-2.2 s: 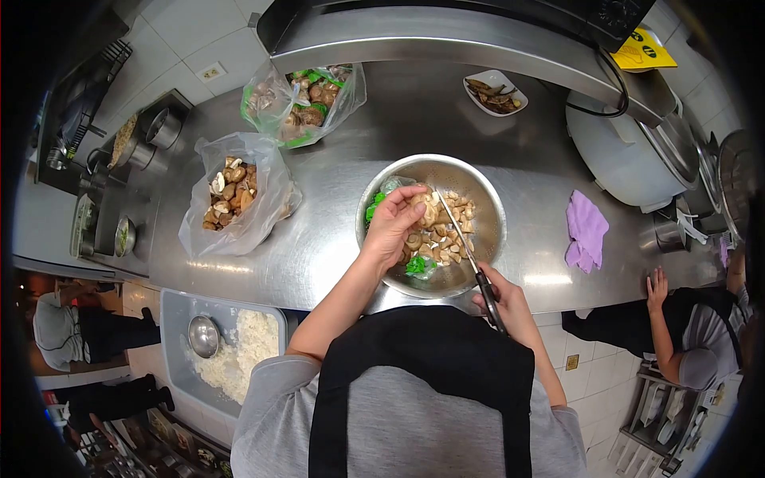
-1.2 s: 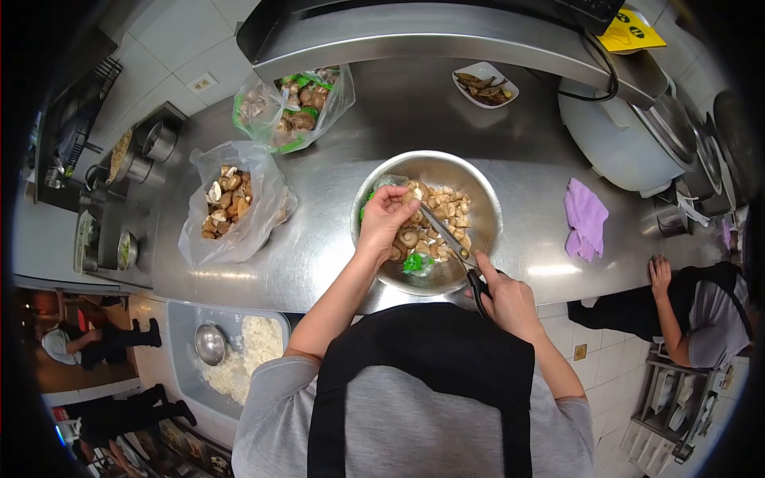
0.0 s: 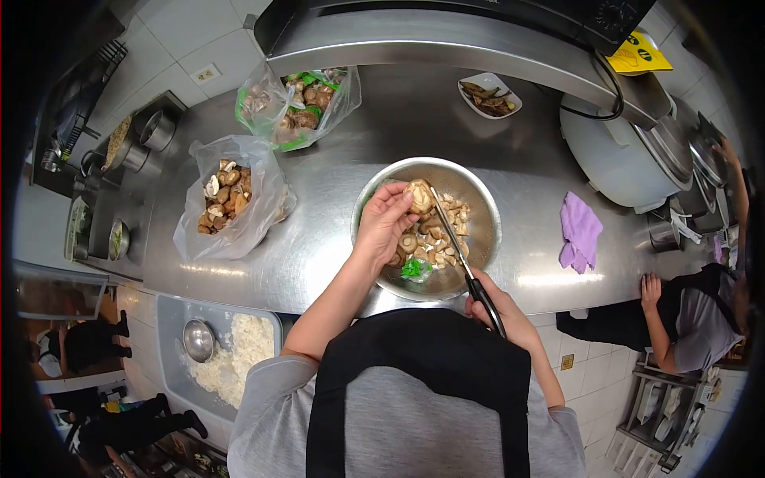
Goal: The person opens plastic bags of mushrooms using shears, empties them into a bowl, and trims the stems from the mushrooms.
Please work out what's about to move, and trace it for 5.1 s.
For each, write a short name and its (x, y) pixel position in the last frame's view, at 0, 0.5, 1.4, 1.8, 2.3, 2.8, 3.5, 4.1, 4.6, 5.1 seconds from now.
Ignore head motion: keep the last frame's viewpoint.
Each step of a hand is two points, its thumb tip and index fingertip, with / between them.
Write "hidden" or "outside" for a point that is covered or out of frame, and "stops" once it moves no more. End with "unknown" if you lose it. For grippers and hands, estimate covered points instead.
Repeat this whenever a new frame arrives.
black-handled kitchen shears: (465, 265) (473, 264) (463, 266) (458, 270) (479, 265) (473, 265) (491, 265) (489, 272) (476, 256) (473, 260)
shiitake mushroom: (420, 196) (416, 196) (432, 213) (424, 212) (354, 205) hidden hidden hidden hidden hidden
shiitake mushroom: hidden hidden hidden hidden (415, 200) (415, 200) (418, 201) (438, 191) (434, 192) (430, 207)
left hand: (409, 193)/(408, 186) (407, 195)/(406, 188) (426, 207)/(423, 199) (396, 191)/(407, 184) (350, 195)/(361, 179) (314, 180)/(308, 165) (408, 204)/(418, 192) (434, 185)/(436, 177) (428, 188)/(429, 176) (431, 193)/(435, 187)
right hand: (468, 303)/(470, 268) (477, 299)/(469, 269) (467, 308)/(470, 267) (457, 305)/(462, 274) (494, 299)/(476, 272) (492, 287)/(464, 274) (502, 287)/(480, 273) (488, 310)/(491, 274) (468, 297)/(496, 254) (467, 291)/(487, 261)

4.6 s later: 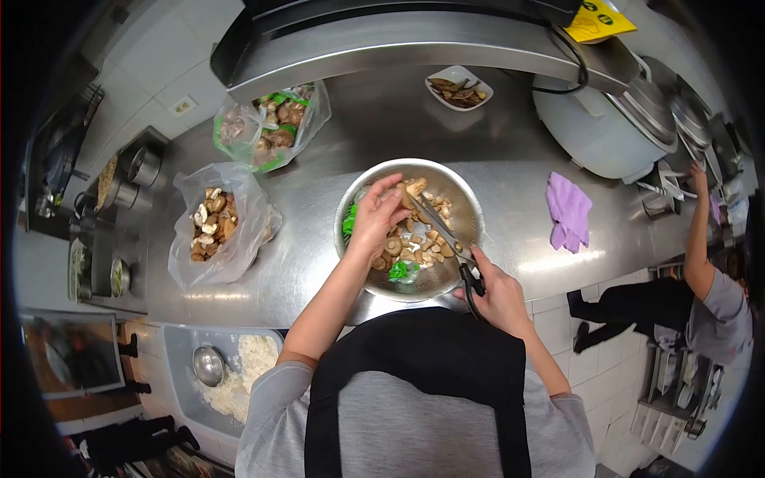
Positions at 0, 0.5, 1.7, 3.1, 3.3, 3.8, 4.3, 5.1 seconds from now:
black-handled kitchen shears: (459, 250) (452, 254) (464, 263) (443, 274) (451, 269) (472, 260) (458, 268) (440, 245)
shiitake mushroom: (410, 192) (410, 207) (434, 190) (386, 216) (332, 203) (197, 214) hidden hidden
shiitake mushroom: hidden hidden hidden hidden (397, 203) (397, 203) (399, 205) (393, 232)
left hand: (401, 189)/(402, 178) (407, 194)/(411, 188) (425, 198)/(419, 175) (377, 192)/(402, 191) (314, 189)/(337, 172) (200, 204)/(193, 198) (399, 214)/(407, 193) (398, 243)/(397, 221)
right hand: (457, 292)/(479, 245) (455, 286)/(472, 253) (463, 303)/(467, 265) (454, 308)/(459, 276) (457, 297)/(461, 269) (465, 294)/(468, 263) (475, 299)/(476, 273) (467, 276)/(479, 248)

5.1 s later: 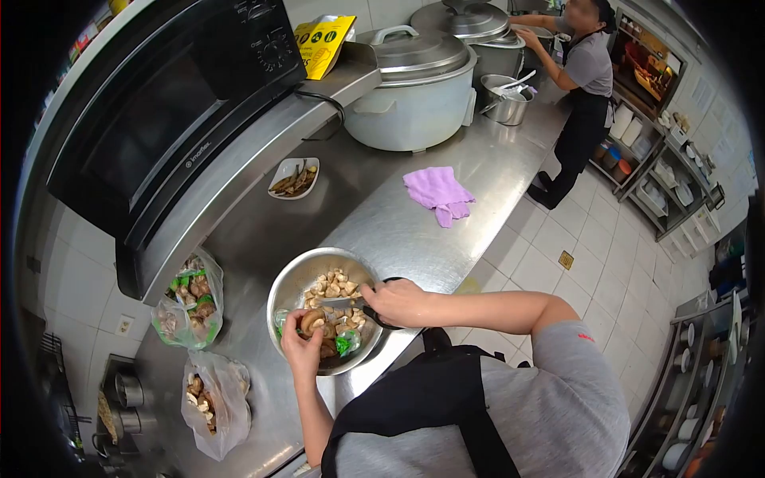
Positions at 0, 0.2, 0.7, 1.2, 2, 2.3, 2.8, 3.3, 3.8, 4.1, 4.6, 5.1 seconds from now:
shiitake mushroom: (312, 323) (303, 312) (376, 259) (388, 267) (255, 323) (263, 317) (292, 277) (289, 290) (276, 320) (277, 319) (293, 313) (304, 309)
left hand: (318, 327)/(305, 314) (305, 310)/(298, 298) (367, 256)/(380, 246) (377, 265)/(398, 257) (247, 323)/(254, 307) (250, 320)/(256, 302) (281, 276)/(289, 259) (276, 291)/(285, 271) (263, 323)/(270, 304) (263, 321)/(272, 302) (279, 313)/(289, 296) (289, 308)/(300, 291)
right hand: (382, 311)/(372, 285) (363, 313)/(342, 273) (392, 273)/(399, 262) (379, 291)/(387, 306) (532, 188)/(529, 209) (535, 189)/(532, 197) (579, 199)/(576, 202) (568, 174)/(563, 173) (593, 167)/(591, 166) (591, 152)/(590, 152) (524, 166)/(527, 172) (360, 289)/(358, 278)

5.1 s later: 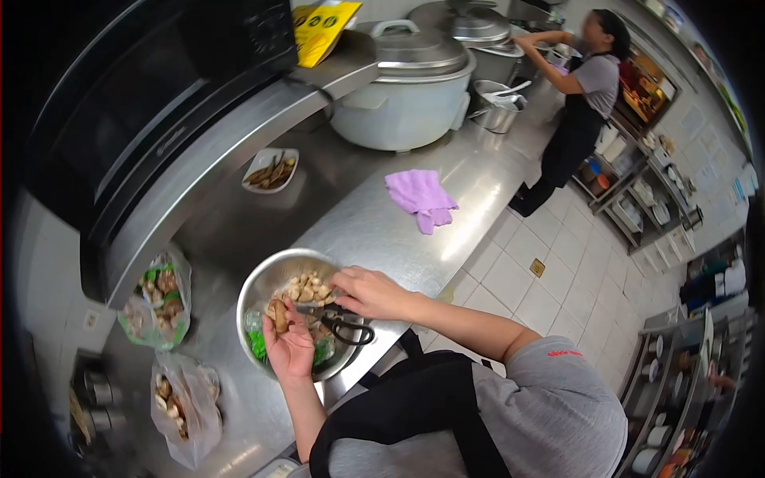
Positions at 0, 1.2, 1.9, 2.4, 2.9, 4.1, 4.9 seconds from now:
black-handled kitchen shears: (325, 314) (338, 312) (364, 311) (351, 320) (352, 329) (347, 324) (355, 330)
shiitake mushroom: (279, 315) (253, 309) (288, 304) (277, 310) (274, 308) (268, 291) (270, 301)
left hand: (263, 315)/(275, 297) (253, 323)/(240, 303) (281, 312)/(274, 293) (268, 317)/(265, 300) (272, 315)/(260, 297) (263, 305)/(254, 289) (267, 314)/(255, 298)
right hand: (340, 298)/(338, 286) (370, 332)/(355, 298) (403, 332)/(384, 294) (370, 341)/(372, 334) (367, 348)/(362, 331) (362, 353)/(352, 325) (369, 358)/(360, 329)

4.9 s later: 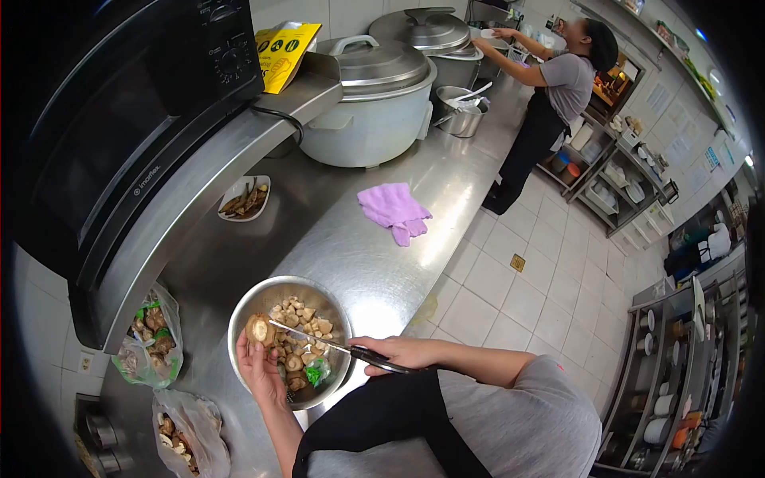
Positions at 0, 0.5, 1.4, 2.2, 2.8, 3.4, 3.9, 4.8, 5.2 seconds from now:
black-handled kitchen shears: (345, 349) (353, 335) (346, 349) (336, 359) (321, 353) (309, 334) (321, 335) (348, 336) (350, 337)
shiitake mushroom: (259, 330) (260, 324) (256, 322) (274, 335) (261, 340) (147, 432) hidden hidden hidden
left hand: (258, 342)/(244, 328) (259, 337)/(247, 326) (259, 337)/(243, 323) (267, 347)/(257, 334) (218, 348)/(238, 322) (128, 434)/(128, 418) (153, 408)/(146, 405) (119, 419)/(119, 422) (81, 419)/(83, 420)
right hand: (363, 374)/(350, 347) (370, 359)/(354, 336) (363, 372)/(336, 338) (356, 387)/(336, 349) (340, 376)/(331, 353) (326, 350)/(321, 333) (341, 360)/(333, 334) (367, 363)/(359, 334) (365, 361)/(356, 333)

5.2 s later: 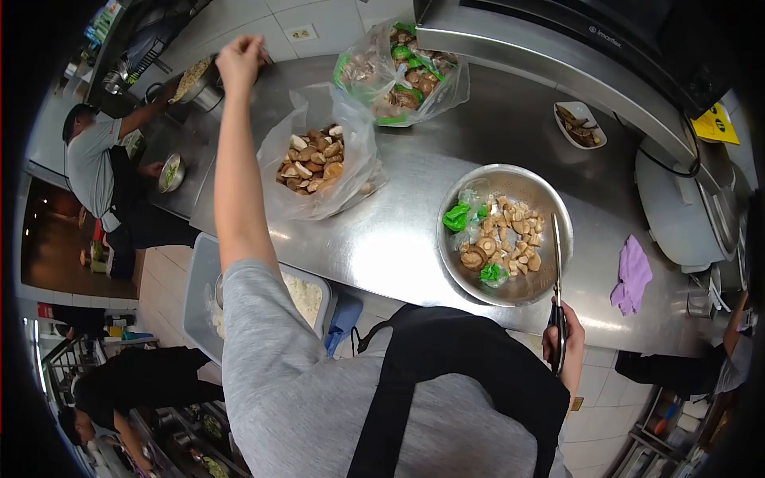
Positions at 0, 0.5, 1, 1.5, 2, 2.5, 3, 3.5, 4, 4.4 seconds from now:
black-handled kitchen shears: (557, 299) (554, 307) (558, 298) (562, 289) (561, 280) (560, 288) (568, 298) (563, 308) (562, 299) (562, 301)
shiitake mushroom: (473, 257) (473, 257) (473, 257) (473, 257) (473, 257) (473, 257) (473, 257) (495, 246) (538, 220) (526, 219)
left hand: (261, 36)/(260, 40) (525, 251)/(538, 235) (294, 194)/(287, 172) (223, 160)/(219, 150) (296, 174)/(297, 173) (244, 201)/(244, 193) (494, 209)/(508, 200) (495, 238)/(502, 231) (536, 205)/(544, 202) (534, 198)/(546, 213)
right hand: (546, 325)/(556, 301) (550, 321)/(556, 302) (550, 324)/(553, 304) (555, 306)/(562, 283) (558, 304)/(561, 281) (554, 314)/(558, 289) (557, 329)/(567, 300) (545, 346)/(562, 318) (547, 335)/(578, 304) (557, 342)/(581, 310)

